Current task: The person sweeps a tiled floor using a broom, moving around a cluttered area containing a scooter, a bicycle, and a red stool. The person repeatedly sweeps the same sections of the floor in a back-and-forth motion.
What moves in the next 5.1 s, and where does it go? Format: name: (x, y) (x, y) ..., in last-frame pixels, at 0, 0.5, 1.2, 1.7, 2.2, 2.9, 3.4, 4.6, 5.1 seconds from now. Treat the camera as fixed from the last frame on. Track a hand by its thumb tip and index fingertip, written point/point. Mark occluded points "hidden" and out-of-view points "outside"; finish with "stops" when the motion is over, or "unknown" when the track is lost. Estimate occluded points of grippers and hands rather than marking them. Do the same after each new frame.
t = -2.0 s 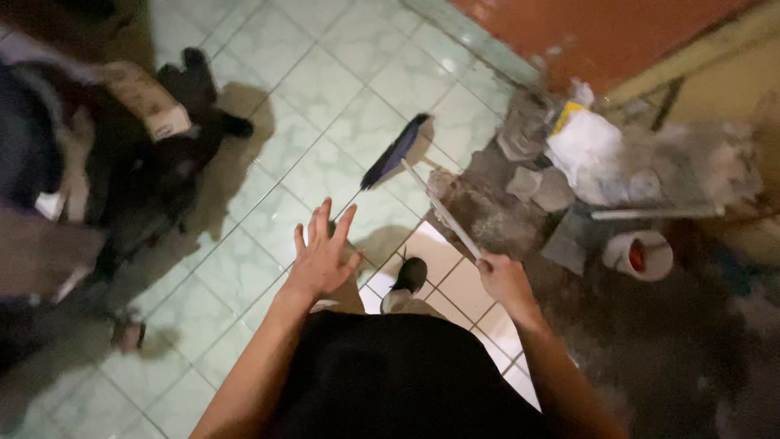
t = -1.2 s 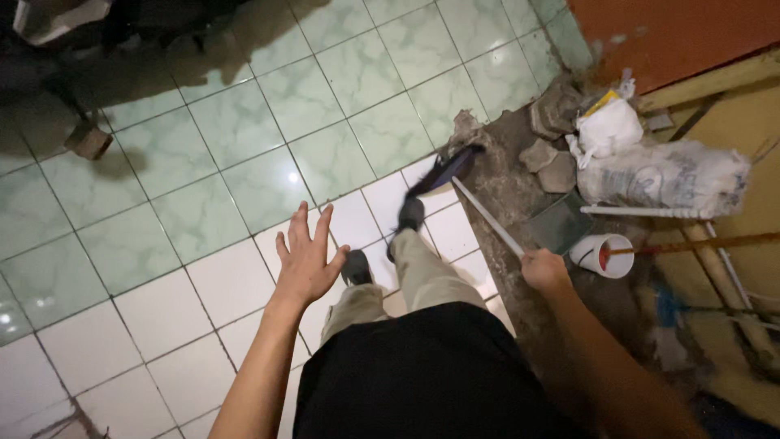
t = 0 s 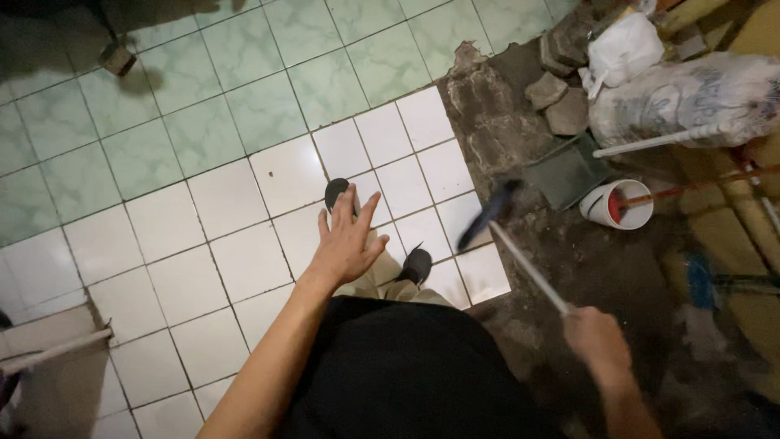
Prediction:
broom with dark bristles and a silver handle: (507, 241) (338, 235) (399, 241) (121, 291) (176, 213) (20, 380) (102, 281) (65, 170) outside
left hand: (385, 238)/(375, 193) (349, 281)/(330, 237) (198, 347)/(166, 317) (92, 394)/(51, 385) outside outside outside outside outside
right hand: (567, 317)/(569, 308) (411, 277)/(413, 275) (476, 287)/(480, 275) (203, 269)/(206, 261) (224, 182)/(240, 175) (78, 348)/(95, 337) (134, 294)/(157, 284) (104, 178)/(128, 176) outside

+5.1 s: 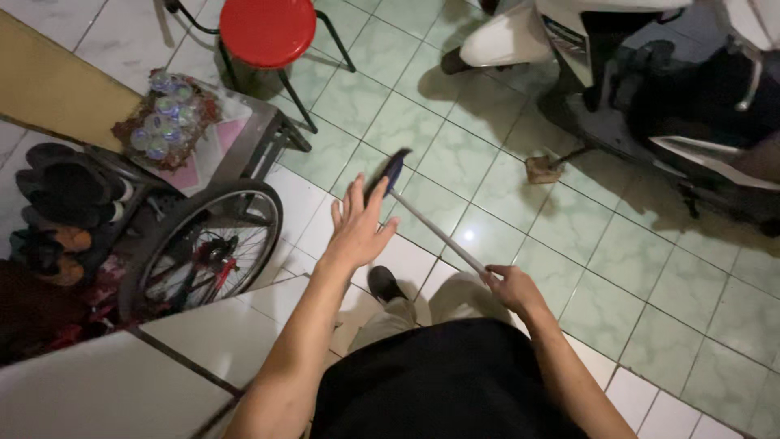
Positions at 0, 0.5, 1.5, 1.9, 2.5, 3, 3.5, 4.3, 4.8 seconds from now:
broom with dark bristles and a silver handle: (409, 207) (392, 132) (314, 56) (389, 155) (404, 163) (487, 339) (512, 337) (567, 330) outside
left hand: (395, 223)/(381, 178) (311, 172)/(286, 135) (227, 58)/(220, 22) (267, 55)/(273, 20) (377, 183)/(399, 149) (448, 222)/(479, 193) (526, 217)/(566, 206) (604, 293)/(644, 275) outside
right hand: (487, 278)/(488, 271) (445, 175)/(449, 180) (341, 114)/(344, 115) (417, 228)/(419, 226) (414, 236)/(417, 237) outside (458, 423)/(459, 428) (551, 424)/(547, 422) outside

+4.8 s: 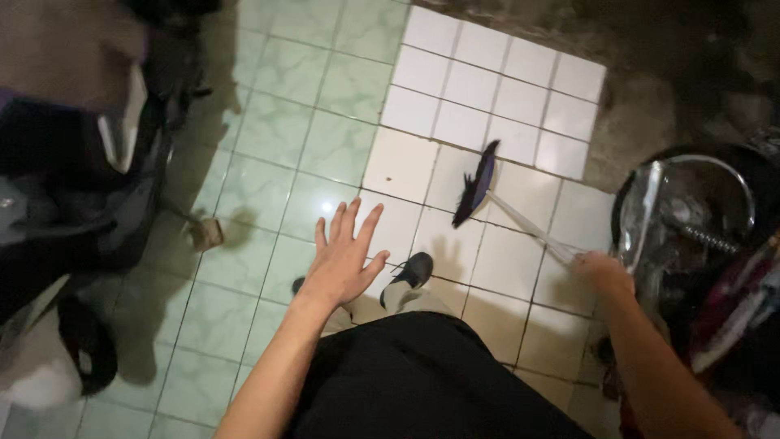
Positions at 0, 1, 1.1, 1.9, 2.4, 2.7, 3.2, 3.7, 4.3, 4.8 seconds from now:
broom with dark bristles and a silver handle: (505, 207) (457, 128) (444, 107) (420, 51) (576, 6) (547, 28) (565, 89) outside outside outside
left hand: (385, 255)/(377, 205) (381, 9)/outside (359, 11)/outside (418, 28)/(382, 9) (522, 19)/outside (590, 56)/(553, 34) (643, 88)/(602, 76) outside outside outside
right hand: (575, 261)/(580, 264) (493, 182)/(497, 186) (489, 164)/(493, 168) (512, 41)/(512, 50) outside/(668, 3) (658, 14)/(643, 13) (645, 52)/(633, 56) outside outside outside

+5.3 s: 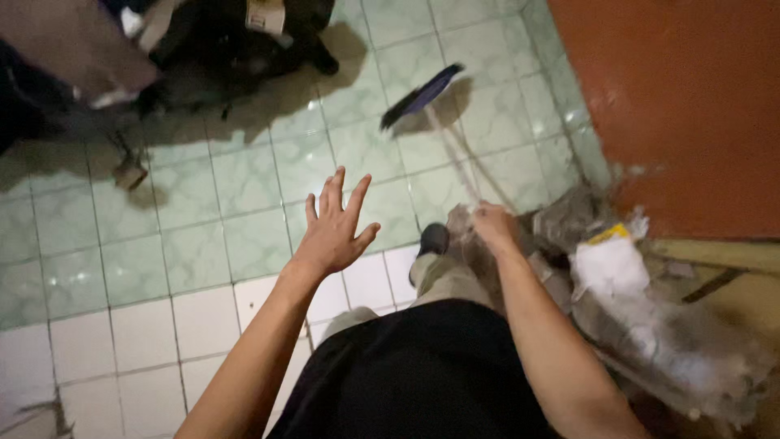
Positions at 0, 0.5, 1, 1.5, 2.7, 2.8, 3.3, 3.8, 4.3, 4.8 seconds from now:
broom with dark bristles and a silver handle: (439, 128) (529, 181) outside outside (499, 39) (483, 39) outside (469, 31) (446, 115) (348, 129)
left hand: (376, 228)/(365, 178) (412, 121)/(405, 69) outside outside outside outside outside outside (581, 59)/(561, 104) (521, 139)/(510, 186)
right hand: (478, 210)/(480, 201) (586, 238)/(587, 242) (513, 51)/(508, 56) outside outside outside outside outside (442, 3)/(429, 12) (354, 75)/(352, 66)

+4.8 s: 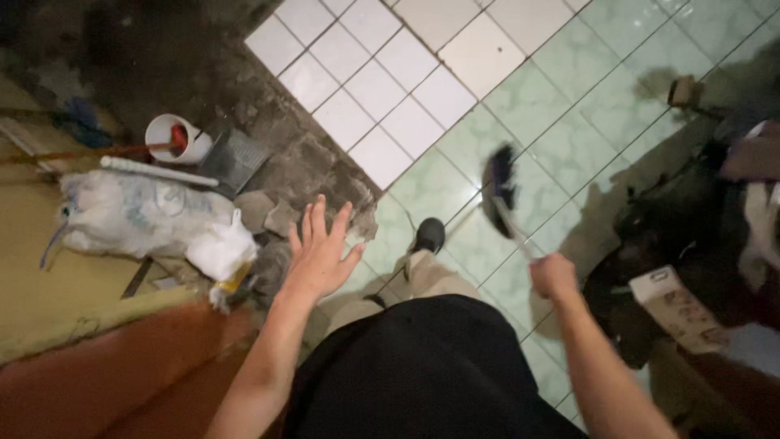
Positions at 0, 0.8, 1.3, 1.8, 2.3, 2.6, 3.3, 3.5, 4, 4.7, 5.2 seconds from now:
broom with dark bristles and a silver handle: (508, 216) (508, 62) (405, 43) outside outside outside outside outside outside outside outside
left hand: (360, 248)/(346, 205) (353, 80)/(333, 46) outside outside outside outside outside outside outside outside outside
right hand: (533, 263)/(539, 272) (583, 130)/(584, 127) (463, 94)/(460, 95) (468, 1)/(465, 7) outside outside outside outside outside outside outside

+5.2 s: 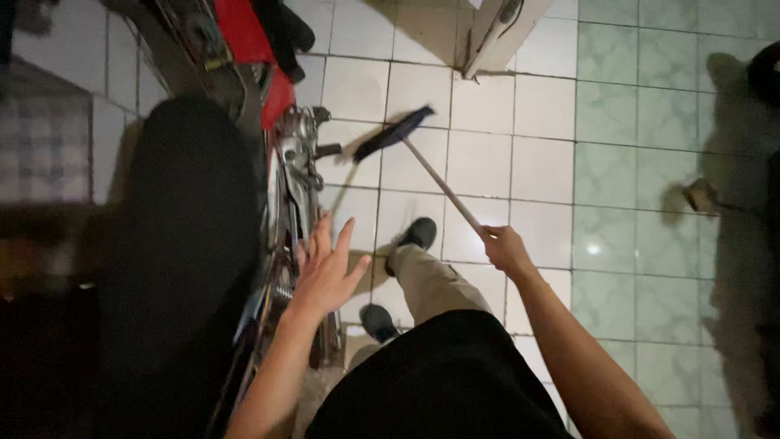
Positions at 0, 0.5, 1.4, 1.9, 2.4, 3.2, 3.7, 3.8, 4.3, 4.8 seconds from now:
broom with dark bristles and a silver handle: (419, 157) (476, 155) (419, 22) (503, 200) (584, 65) (636, 193) outside outside (733, 110) outside
left hand: (366, 259)/(348, 220) (391, 93)/(379, 50) outside outside outside outside outside outside outside outside
right hand: (480, 232)/(479, 232) (536, 237)/(534, 234) (438, 94)/(440, 99) (494, 262)/(489, 275) (562, 140)/(559, 147) (626, 245)/(614, 255) (678, 38)/(671, 48) (680, 52)/(675, 63) (742, 147)/(728, 167) outside/(761, 4)

